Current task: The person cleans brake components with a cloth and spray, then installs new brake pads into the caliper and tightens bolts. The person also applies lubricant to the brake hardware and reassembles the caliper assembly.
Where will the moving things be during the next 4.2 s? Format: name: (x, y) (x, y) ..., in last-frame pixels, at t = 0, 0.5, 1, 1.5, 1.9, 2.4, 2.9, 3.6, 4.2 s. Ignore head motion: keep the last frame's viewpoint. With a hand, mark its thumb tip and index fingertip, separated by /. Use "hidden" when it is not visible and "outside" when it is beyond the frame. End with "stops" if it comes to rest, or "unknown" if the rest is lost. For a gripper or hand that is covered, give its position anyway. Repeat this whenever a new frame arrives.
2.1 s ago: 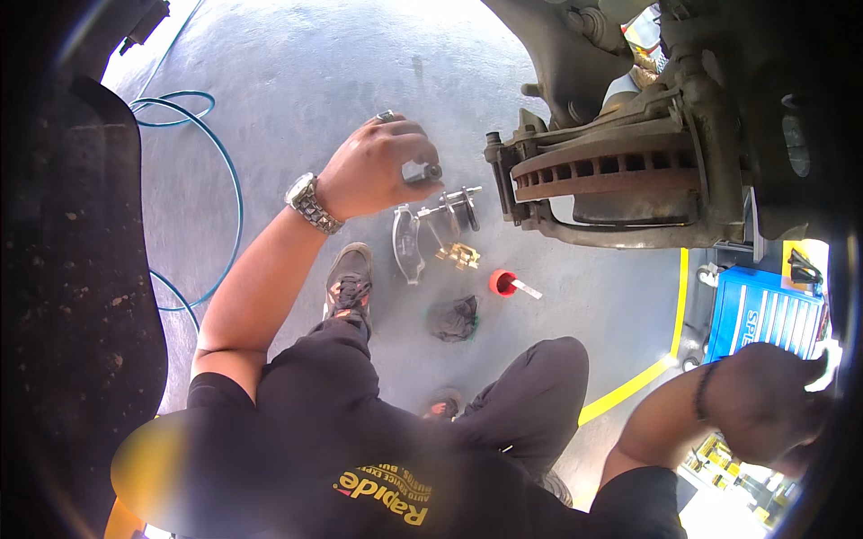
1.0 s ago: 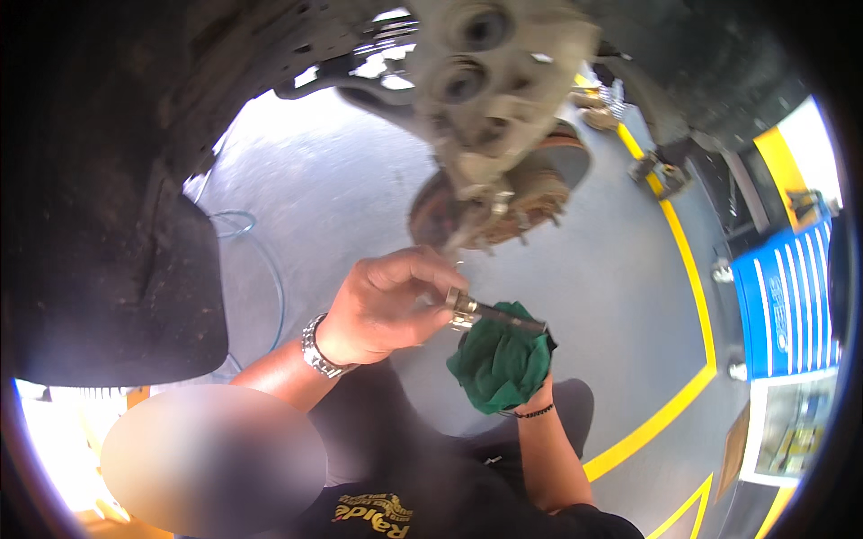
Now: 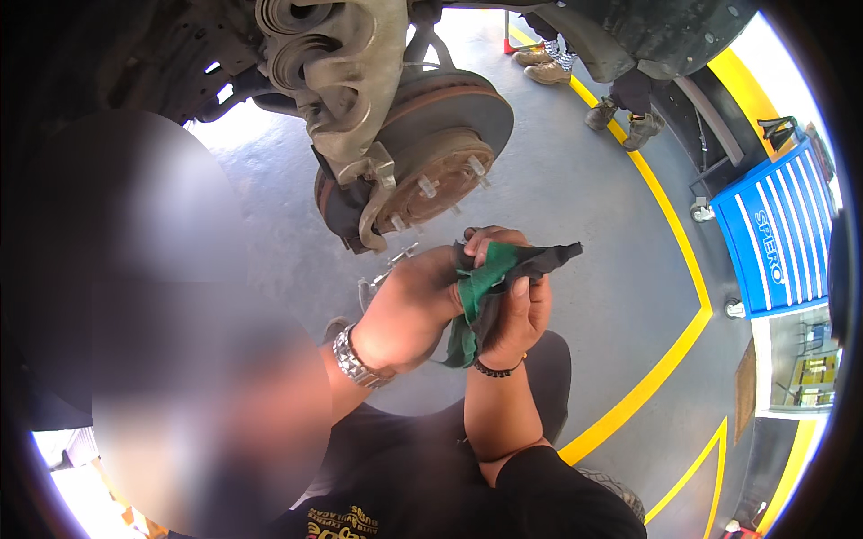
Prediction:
metal caliper slide pin: (488, 272) (504, 263) (522, 253) (540, 243) (529, 238) (500, 276) (500, 277) (515, 268) (514, 271)
green and black rag: (496, 280) (520, 273) (559, 297) (600, 256) (525, 276) (517, 275) (524, 269) (570, 267) (563, 290)
left hand: (480, 286)/(484, 278) (499, 286)/(495, 255) (541, 310)/(535, 293) (506, 281)/(497, 259) (481, 266)/(477, 244) (491, 300)/(477, 265) (477, 287)/(480, 271) (484, 301)/(469, 282) (483, 298)/(472, 277)
right hand: (519, 282)/(497, 244) (582, 239)/(539, 223) (651, 257)/(596, 248) (650, 208)/(656, 191) (551, 252)/(526, 229) (540, 277)/(509, 234) (549, 258)/(518, 235) (619, 252)/(585, 240) (545, 258)/(531, 240)

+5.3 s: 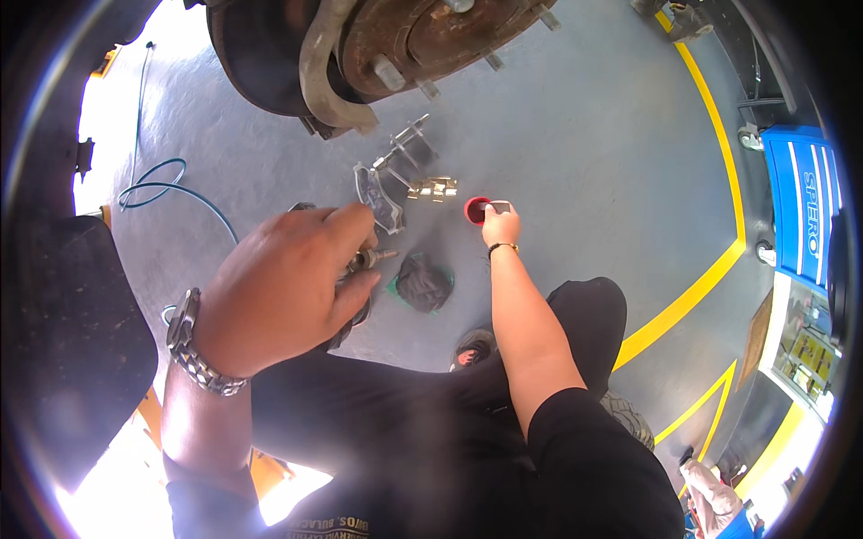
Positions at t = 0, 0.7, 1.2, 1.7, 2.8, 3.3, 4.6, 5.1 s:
metal caliper slide pin: (375, 256) (275, 199) (358, 196) (299, 179) (308, 186) (293, 216) (267, 210) (263, 203)
small red grease cup: (477, 210) (446, 215) (428, 218) (320, 190) (327, 195) (306, 197) stops
flat metal grease applicator: (498, 206) (460, 211) (448, 212) (338, 182) (348, 188) (321, 206) (304, 219) (300, 216)
left hand: (362, 277)/(354, 248) (253, 218)/(245, 194) (346, 208)/(355, 208) (296, 195)/(304, 191) (305, 198)/(312, 196) (288, 228)/(290, 230) (271, 235)/(259, 233) (272, 232)/(252, 225)
right hand: (488, 206)/(492, 206) (454, 212)/(455, 208) (443, 215)/(440, 213) (334, 185)/(335, 182) (345, 180)/(350, 185) (326, 208)/(316, 201) (306, 218)/(298, 216) (300, 209)/(293, 208)

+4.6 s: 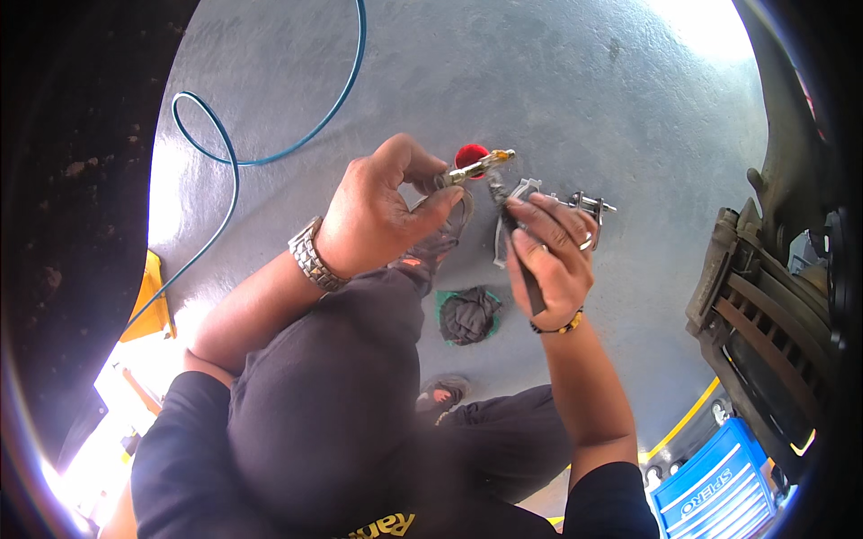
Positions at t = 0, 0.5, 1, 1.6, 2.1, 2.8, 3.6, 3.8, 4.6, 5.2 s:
metal caliper slide pin: (476, 167) (497, 169) (517, 168) (512, 165) (523, 175) (510, 175) (510, 182) (500, 187) (469, 161) (470, 160)
flat metal grease applicator: (518, 245) (523, 244) (550, 218) (597, 204) (623, 193) (590, 202) (575, 219) (548, 234) (538, 236) (499, 174)
left hand: (449, 199)/(432, 175) (459, 203)/(457, 178) (469, 196)/(486, 180) (467, 190)/(492, 178) (463, 208)/(499, 192) (464, 196)/(480, 176) (471, 172)/(455, 178) (462, 161)/(448, 175) (428, 147)/(428, 166) (434, 152)/(430, 166)
right hand: (513, 238)/(522, 241) (532, 238)/(542, 243) (542, 243)/(549, 245) (561, 233)/(570, 236) (560, 233)/(570, 227) (553, 236)/(560, 230) (536, 245)/(541, 237) (524, 256)/(528, 250) (518, 254)/(525, 254) (500, 231)/(499, 216)

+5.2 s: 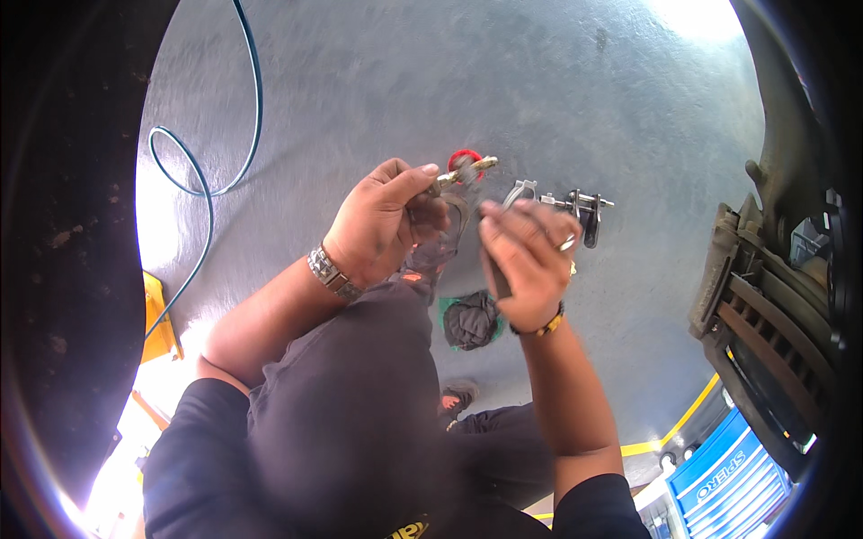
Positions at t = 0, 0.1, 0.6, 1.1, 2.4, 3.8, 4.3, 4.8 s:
metal caliper slide pin: (462, 171) (465, 173) (454, 86) (706, 145) (727, 210) (727, 223) stops
flat metal grease applicator: (487, 240) (501, 236) (485, 167) hidden hidden (495, 156) stops
left hand: (425, 165)/(422, 181) (425, 165)/(421, 180) (415, 100)/(415, 90) (675, 113)/(686, 97) (734, 188)/(730, 187) (670, 316)/(743, 188) (726, 213)/(722, 218) (735, 211)/(730, 219)
right hand: (498, 242)/(496, 227) (492, 248)/(490, 232) (478, 168)/(486, 174) (547, 244)/(554, 237) unknown

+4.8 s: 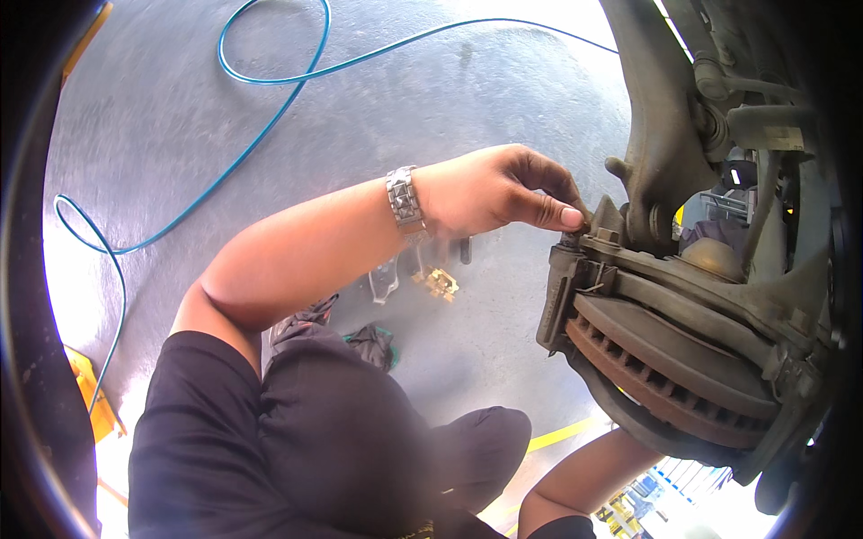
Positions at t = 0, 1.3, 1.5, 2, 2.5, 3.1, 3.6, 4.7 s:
green and black rag: (371, 346) (371, 346) (371, 346) (371, 346) (371, 346) (371, 346) (385, 307) (244, 242)
left hand: (579, 222)/(583, 225) (573, 216)/(572, 215) (563, 202)/(580, 203) (610, 244)/(573, 225) (594, 244)/(569, 241) (385, 282)/(383, 294) (381, 296)/(381, 277) (230, 255)/(234, 243)
right hand: (773, 343)/(770, 328) (779, 345)/(777, 332) (778, 346)/(777, 333) (775, 340)/(775, 328) (778, 351)/(779, 341) (384, 352)/(405, 348) (395, 313)/(386, 292) (450, 374)/(450, 363)

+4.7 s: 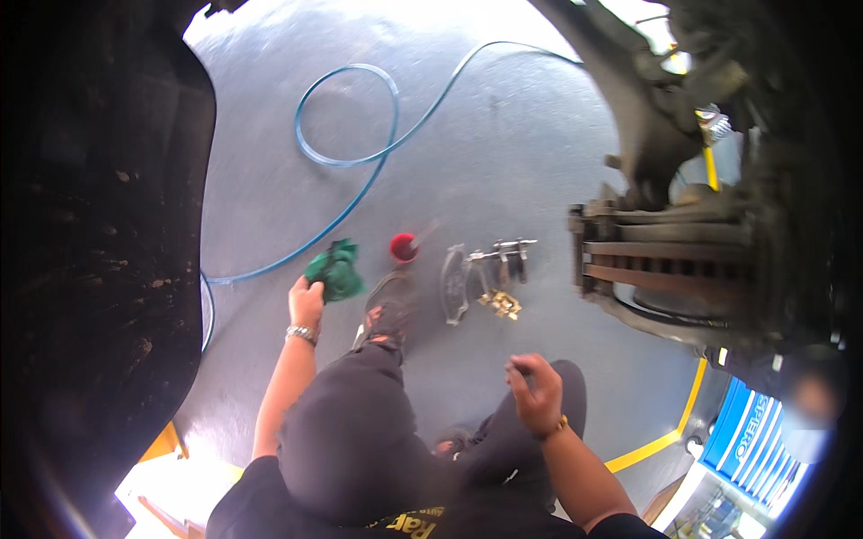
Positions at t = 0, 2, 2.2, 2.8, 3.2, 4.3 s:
green and black rag: (334, 271) (782, 201) (740, 184) (476, 191) (463, 329) hidden
brake piston spreader tool: (504, 257) (504, 257) (504, 257) (506, 254) (520, 303) (575, 460)
left hand: (319, 285)/(322, 276) (754, 133)/(740, 88) (708, 116)/(689, 71) (455, 213)/(447, 172) (485, 314)/(490, 250) (557, 511)/(592, 401)

